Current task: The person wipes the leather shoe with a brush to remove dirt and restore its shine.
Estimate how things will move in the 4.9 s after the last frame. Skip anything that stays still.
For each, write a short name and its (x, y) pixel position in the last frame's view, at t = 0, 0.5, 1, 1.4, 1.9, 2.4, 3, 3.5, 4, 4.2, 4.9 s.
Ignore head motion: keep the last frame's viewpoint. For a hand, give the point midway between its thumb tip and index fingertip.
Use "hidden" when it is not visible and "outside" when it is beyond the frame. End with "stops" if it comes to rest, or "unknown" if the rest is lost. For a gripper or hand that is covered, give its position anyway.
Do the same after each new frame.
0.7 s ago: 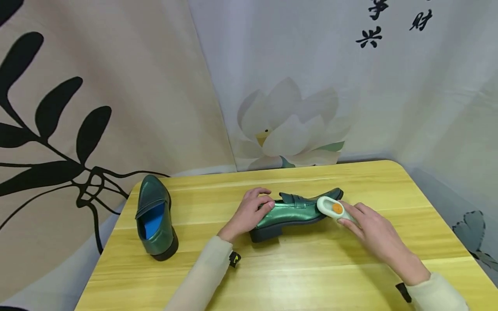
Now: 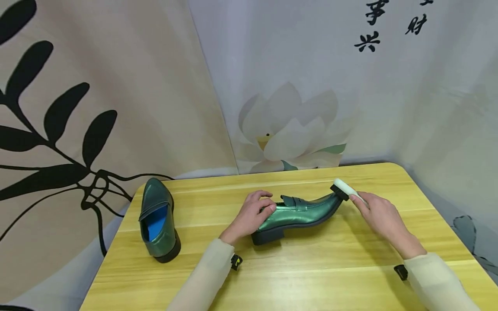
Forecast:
green leather loafer: (300, 214) (300, 214) (299, 214) (300, 212) (305, 209) (304, 199) (302, 211) stops
white and orange shoe brush: (350, 193) (351, 190) (351, 188) (364, 189) (355, 192) (317, 217) (315, 205) (309, 195) (308, 187) (313, 202) (311, 189)
left hand: (270, 208) (271, 208) (270, 209) (276, 211) (281, 216) (279, 207) stops
right hand: (347, 196) (349, 195) (349, 189) (363, 193) (354, 196) (314, 218) (311, 208) (307, 200) (304, 191) (310, 206) (308, 197)

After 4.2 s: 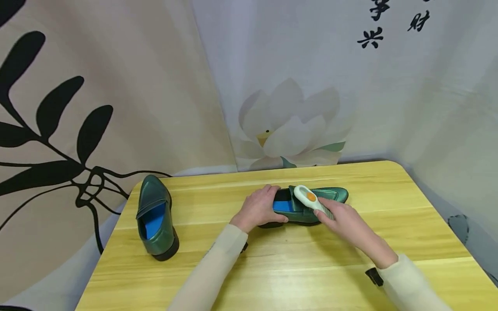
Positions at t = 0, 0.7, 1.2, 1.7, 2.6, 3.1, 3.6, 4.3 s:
white and orange shoe brush: (314, 200) (311, 187) (321, 212) (312, 186) (316, 190) (322, 211) (322, 215) (321, 194)
right hand: (310, 204) (308, 195) (317, 217) (307, 196) (312, 201) (319, 219) (321, 221) (319, 207)

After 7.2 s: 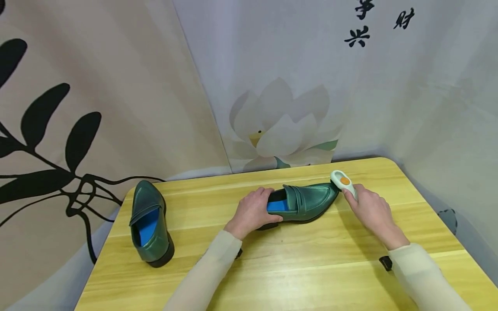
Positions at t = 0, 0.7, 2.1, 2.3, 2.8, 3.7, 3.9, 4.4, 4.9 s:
white and orange shoe brush: (347, 185) (318, 182) (329, 183) (349, 184) (351, 185) (321, 183) (318, 184) (340, 181) (356, 180)
left hand: (274, 203) (270, 206) (270, 208) (270, 208) (271, 208) (270, 209) (271, 210) (267, 212) (267, 202)
right hand: (344, 188) (316, 188) (325, 190) (342, 189) (349, 193) (319, 189) (317, 188) (336, 184) (351, 185)

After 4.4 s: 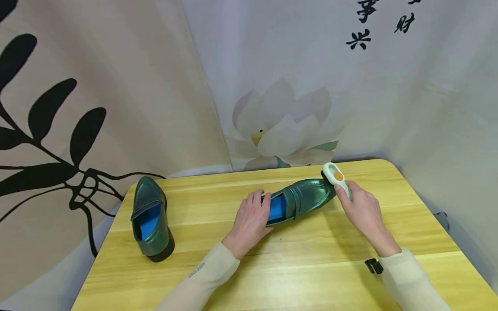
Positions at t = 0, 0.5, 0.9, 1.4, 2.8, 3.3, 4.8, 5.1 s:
green leather loafer: (293, 201) (294, 194) (295, 187) (295, 191) (298, 201) (297, 201) (300, 204) (301, 204)
white and orange shoe brush: (340, 181) (355, 179) (358, 179) (352, 183) (347, 191) (343, 188) (327, 185) (320, 186)
left hand: (267, 210) (268, 201) (271, 192) (273, 203) (266, 207) (266, 208) (270, 208) (271, 206)
right hand: (335, 184) (350, 184) (353, 184) (349, 188) (343, 196) (341, 192) (327, 189) (319, 188)

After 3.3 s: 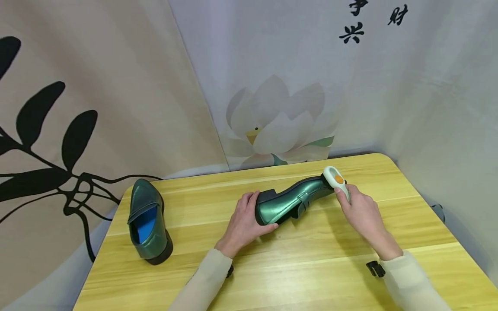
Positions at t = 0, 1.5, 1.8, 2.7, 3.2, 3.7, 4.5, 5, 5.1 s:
green leather loafer: (294, 199) (297, 202) (298, 202) (302, 187) (304, 187) (307, 188) (308, 187) (308, 189) (306, 192)
white and orange shoe brush: (340, 184) (324, 182) (317, 183) (287, 192) (296, 194) (307, 195) (308, 197) (302, 197) (294, 202)
left hand: (263, 207) (267, 206) (268, 205) (274, 201) (275, 202) stops
right hand: (338, 188) (323, 185) (316, 185) (289, 196) (293, 201) (304, 202) (307, 203) (301, 202) (295, 205)

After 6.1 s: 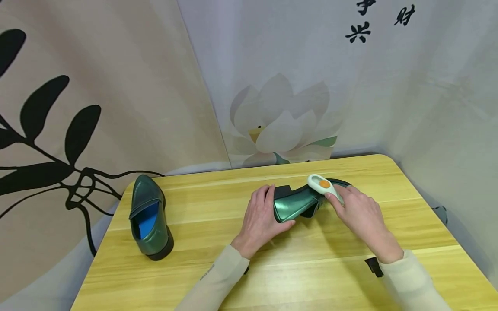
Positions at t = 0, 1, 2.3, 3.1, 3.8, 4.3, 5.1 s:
green leather loafer: (307, 200) (305, 200) (303, 196) (301, 196) (301, 196) (301, 195) (286, 191)
white and orange shoe brush: (327, 187) (325, 188) (357, 182) (345, 183) (354, 179) (363, 181) (354, 178)
left hand: (279, 203) (278, 204) (276, 204) (277, 203) (277, 204) (276, 204) (258, 201)
right hand: (323, 192) (323, 192) (352, 186) (345, 187) (352, 185) (358, 191) (352, 189)

